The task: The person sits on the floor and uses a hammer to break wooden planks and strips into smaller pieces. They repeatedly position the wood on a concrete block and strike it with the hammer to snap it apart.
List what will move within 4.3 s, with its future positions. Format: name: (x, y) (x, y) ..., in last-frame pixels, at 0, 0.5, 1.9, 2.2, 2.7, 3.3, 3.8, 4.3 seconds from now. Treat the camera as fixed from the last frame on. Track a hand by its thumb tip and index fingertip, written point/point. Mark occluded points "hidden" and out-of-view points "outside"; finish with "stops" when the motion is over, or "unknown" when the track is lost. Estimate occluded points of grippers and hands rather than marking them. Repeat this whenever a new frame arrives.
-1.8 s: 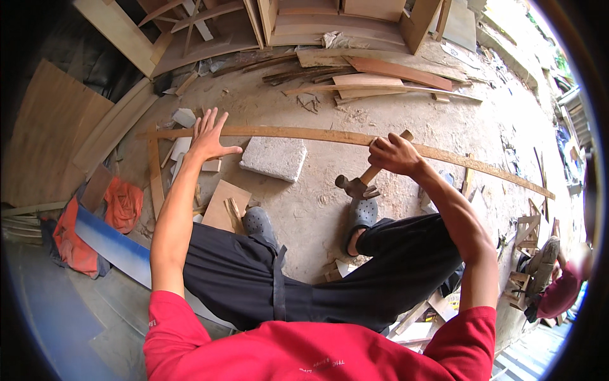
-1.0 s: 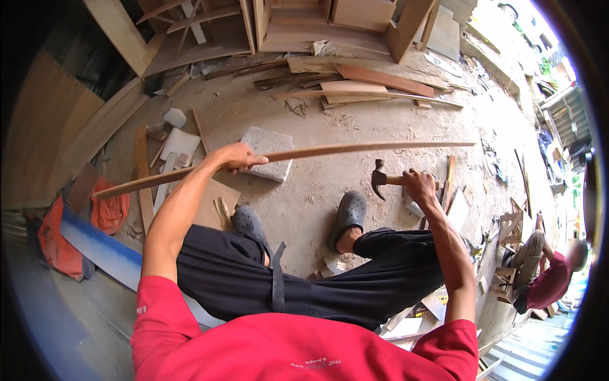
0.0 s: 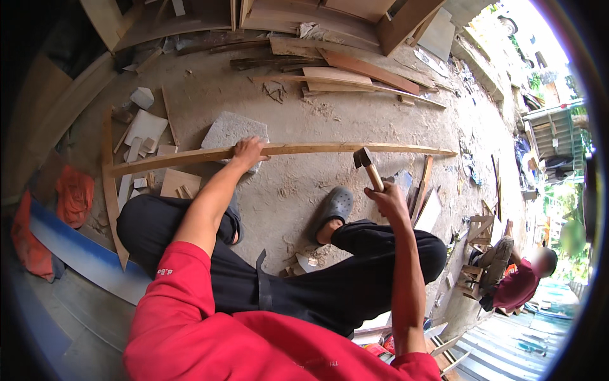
claw hammer with wooden handle: (372, 172) (327, 176) (297, 172) (305, 166) (299, 168) (299, 172) (300, 179) (316, 171)
long wooden molding strip: (271, 150) (279, 160) (267, 163) (274, 162) (270, 163) (266, 161) (265, 162) (276, 163)
left hand: (267, 160)/(264, 144) (263, 166)/(265, 155) (254, 164)/(255, 163) (256, 164)/(257, 163) (255, 163)/(255, 162) (257, 164)/(259, 154) (259, 169)/(259, 150) (254, 173)/(253, 161)
right hand: (366, 191)/(374, 196) (319, 188)/(326, 198) (293, 179)/(296, 186) (296, 171)/(300, 178) (292, 173)/(297, 182) (292, 179)/(295, 187) (292, 182)/(297, 191) (306, 179)/(310, 188)

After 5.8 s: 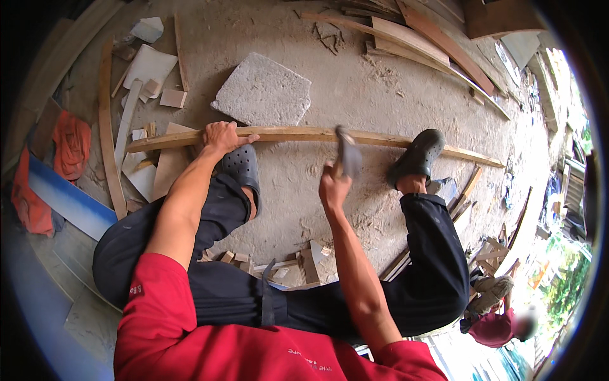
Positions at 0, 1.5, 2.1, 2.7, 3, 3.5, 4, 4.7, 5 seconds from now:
claw hammer with wooden handle: (342, 163) (360, 166) (378, 189) (379, 187) (363, 180) (350, 157) (347, 135) (337, 136) (362, 108)
long wooden molding strip: (295, 133) (310, 128) (337, 133) (337, 122) (288, 117) (268, 120) (260, 123) stops
left hand: (258, 138)/(231, 132) (256, 136)/(228, 121) (323, 148)/(328, 122) (327, 132)/(324, 116) (286, 129)/(289, 104) (302, 125)/(306, 105) (301, 128)/(297, 106) stops
right hand: (332, 160)/(333, 167) (349, 176)/(349, 185) (365, 193)/(366, 200) (365, 187)/(362, 197) (348, 183)/(348, 194) (333, 160)/(337, 173) (331, 141)/(332, 154) (328, 144)/(332, 154) (344, 118)/(350, 129)

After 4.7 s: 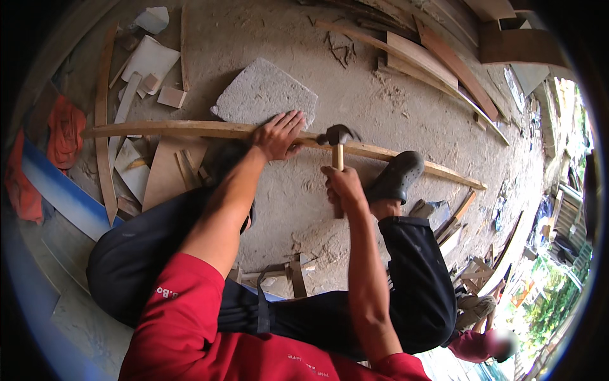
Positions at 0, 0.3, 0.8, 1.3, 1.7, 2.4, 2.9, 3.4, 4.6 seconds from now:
claw hammer with wooden handle: (338, 156) (368, 132) (354, 124) (347, 135) (373, 142) (349, 173) (362, 163) (354, 177) (348, 160)
right hand: (328, 163)/(331, 174) (348, 140)/(353, 151) (341, 135)/(348, 141) (346, 155)/(347, 154) (362, 149)/(361, 148) (334, 180)/(335, 176) (350, 175)/(349, 171) (332, 177)/(333, 175) (336, 173)/(335, 170)

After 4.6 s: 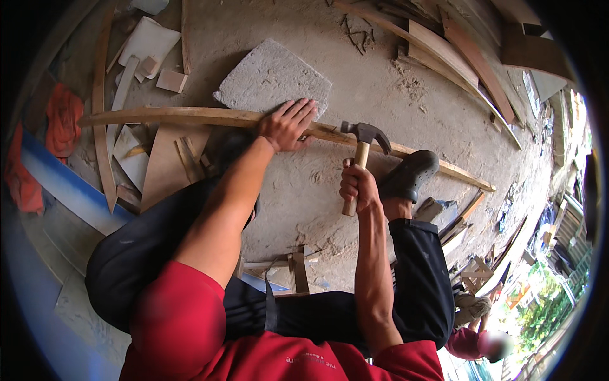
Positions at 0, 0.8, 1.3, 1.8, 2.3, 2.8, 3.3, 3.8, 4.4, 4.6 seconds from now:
claw hammer with wooden handle: (362, 155) (366, 135) (359, 135) (355, 136) (358, 137) (351, 113) (342, 134) (344, 146) (385, 183) (421, 221)
long wooden molding strip: (265, 121) (264, 121) (264, 121) (264, 120) (265, 119) (267, 117) (267, 118) (266, 118) (269, 114) (262, 109)
right hand: (348, 168)/(348, 165) (363, 159)/(361, 158) (357, 156)/(358, 163) (355, 152)/(358, 159) (356, 151)/(359, 155) (356, 143)/(355, 140) (346, 156)/(347, 149) (343, 166)/(347, 159) (376, 201)/(378, 197) (408, 246)/(409, 241)

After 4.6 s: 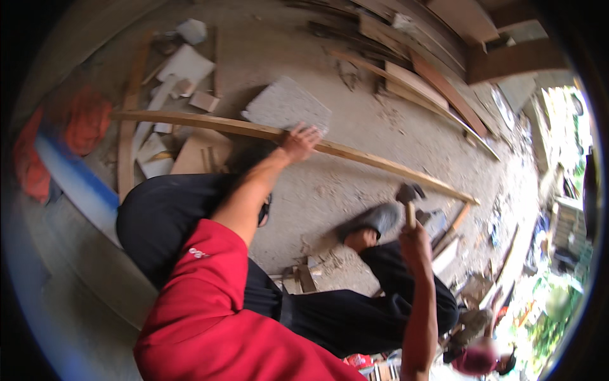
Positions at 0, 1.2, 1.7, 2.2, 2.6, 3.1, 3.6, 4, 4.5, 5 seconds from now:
claw hammer with wooden handle: (410, 211) (373, 231) (369, 233) (381, 226) (395, 221) (391, 199) (397, 188) (397, 189) (389, 196) (387, 195)
long wooden molding strip: (276, 134) (295, 146) (270, 136) (268, 138) (273, 145) (272, 150) stops
left hand: (314, 152)/(318, 136) (344, 175)/(351, 159) (315, 159)/(321, 143) (329, 166)/(333, 147) (336, 177)/(341, 165) (332, 178)/(334, 164) stops
right hand: (403, 234)/(403, 232) (370, 250)/(372, 245) (366, 252)/(367, 245) (372, 243)/(373, 242) (383, 231)/(384, 234) (380, 200)/(378, 209) (387, 190)/(385, 200) (388, 197)/(385, 203) (377, 199)/(379, 206) (378, 197)/(376, 203)

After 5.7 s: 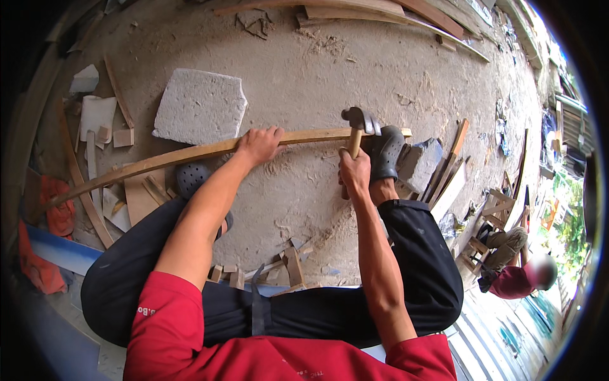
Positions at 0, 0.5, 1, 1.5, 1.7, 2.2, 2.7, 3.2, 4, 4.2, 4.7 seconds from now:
claw hammer with wooden handle: (355, 141) (405, 146) (467, 212) (377, 208) (382, 202) (400, 222) (388, 228) (380, 199) (374, 184) (375, 184) (368, 172)
long wooden molding strip: (200, 152) (201, 143) (194, 139) (209, 151) (208, 150) (220, 150) (218, 150) (210, 155) (207, 161) (200, 161) (199, 120)
left hand: (283, 149)/(277, 132) (276, 137)/(277, 118) (288, 123)/(271, 119) (275, 156)/(277, 137) (280, 154)/(278, 133) (322, 138)/(313, 139) (319, 135)/(311, 136) (313, 159)/(298, 145) (327, 167)/(327, 140) (322, 160)/(330, 141) (316, 136)/(335, 124)
right hand: (342, 149)/(343, 158) (388, 154)/(387, 163) (446, 226)/(445, 233) (388, 229)/(389, 226) (393, 227)/(393, 220) (412, 249)/(415, 236) (403, 255)/(405, 244) (393, 221)/(386, 196) (381, 204)/(379, 183) (383, 202)/(379, 184) (375, 195)/(372, 179)

